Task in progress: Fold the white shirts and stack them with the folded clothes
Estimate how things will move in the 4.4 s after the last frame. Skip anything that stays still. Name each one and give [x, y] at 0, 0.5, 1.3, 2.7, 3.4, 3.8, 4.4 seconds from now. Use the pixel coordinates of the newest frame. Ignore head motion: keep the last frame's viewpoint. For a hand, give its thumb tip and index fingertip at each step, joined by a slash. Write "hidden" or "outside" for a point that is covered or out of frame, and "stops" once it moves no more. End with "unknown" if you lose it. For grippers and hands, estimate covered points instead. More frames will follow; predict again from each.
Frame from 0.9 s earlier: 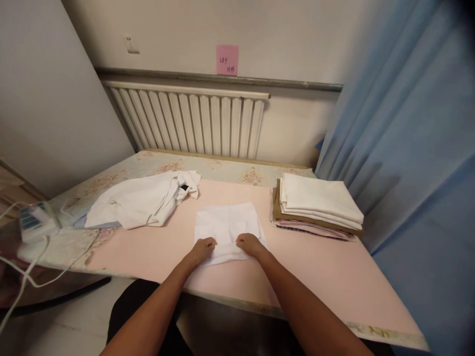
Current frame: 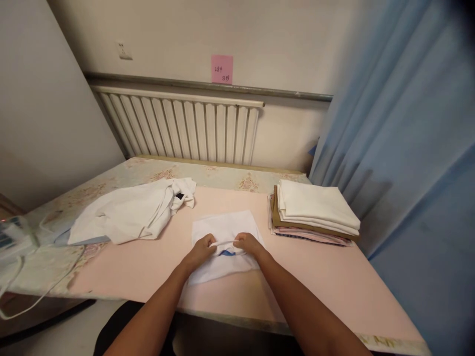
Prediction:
left hand: [215, 248]/[213, 248] [216, 241]/[213, 244] [215, 241]/[213, 244] [216, 241]/[213, 245] [216, 249]/[214, 249] [212, 267]/[215, 262] [213, 267]/[217, 267]
right hand: [235, 245]/[235, 246] [234, 241]/[234, 244] [234, 240]/[235, 243] [234, 241]/[234, 244] [234, 258]/[233, 253] [237, 264]/[230, 257] [246, 271]/[234, 258]

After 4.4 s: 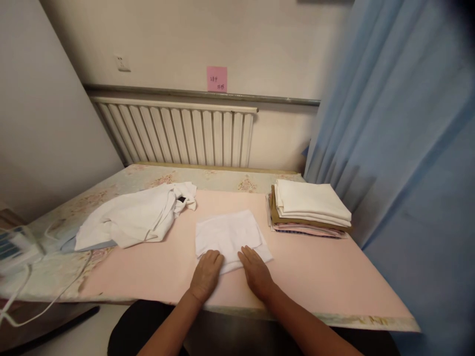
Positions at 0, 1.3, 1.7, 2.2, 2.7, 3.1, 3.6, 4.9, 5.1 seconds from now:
white folded shirt: [230, 239] [230, 239] [229, 239] [230, 240] [230, 241] [229, 242] [230, 241] [233, 258] [233, 257]
left hand: [219, 262]/[223, 263] [222, 262]/[223, 264] [222, 260]/[223, 262] [226, 258]/[225, 259] [225, 250]/[223, 237] [219, 261]/[217, 245] [209, 271]/[214, 256] [212, 224]/[209, 224] [204, 224]/[204, 223]
right hand: [249, 266]/[238, 254] [246, 262]/[238, 255] [247, 257]/[239, 250] [249, 257]/[241, 251] [238, 252]/[237, 239] [249, 261]/[246, 245] [259, 261]/[248, 250] [253, 220]/[248, 221] [255, 217]/[251, 213]

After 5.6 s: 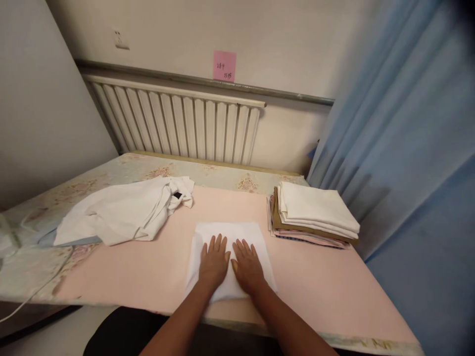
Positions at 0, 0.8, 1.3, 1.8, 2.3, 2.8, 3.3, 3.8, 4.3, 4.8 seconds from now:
left hand: [226, 253]/[227, 239] [205, 267]/[202, 252] [227, 261]/[226, 246] unknown
right hand: [234, 261]/[233, 245] [258, 274]/[257, 260] stops

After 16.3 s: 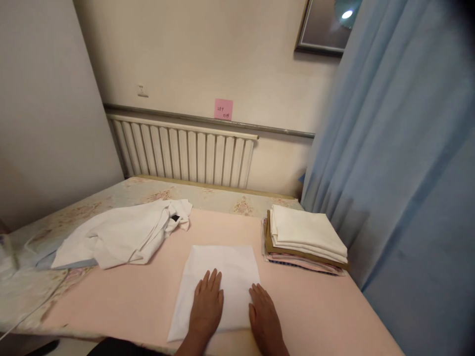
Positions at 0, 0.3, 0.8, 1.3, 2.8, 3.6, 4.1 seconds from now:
left hand: [218, 290]/[221, 273] [218, 290]/[221, 274] [218, 291]/[221, 274] [218, 290]/[221, 273] [208, 262]/[205, 250] [219, 286]/[218, 269] [219, 286]/[219, 269]
right hand: [253, 306]/[250, 290] [252, 306]/[250, 290] [253, 306]/[250, 290] [251, 299]/[248, 285] [249, 307]/[247, 288] [225, 333]/[226, 303] [269, 321]/[264, 304]

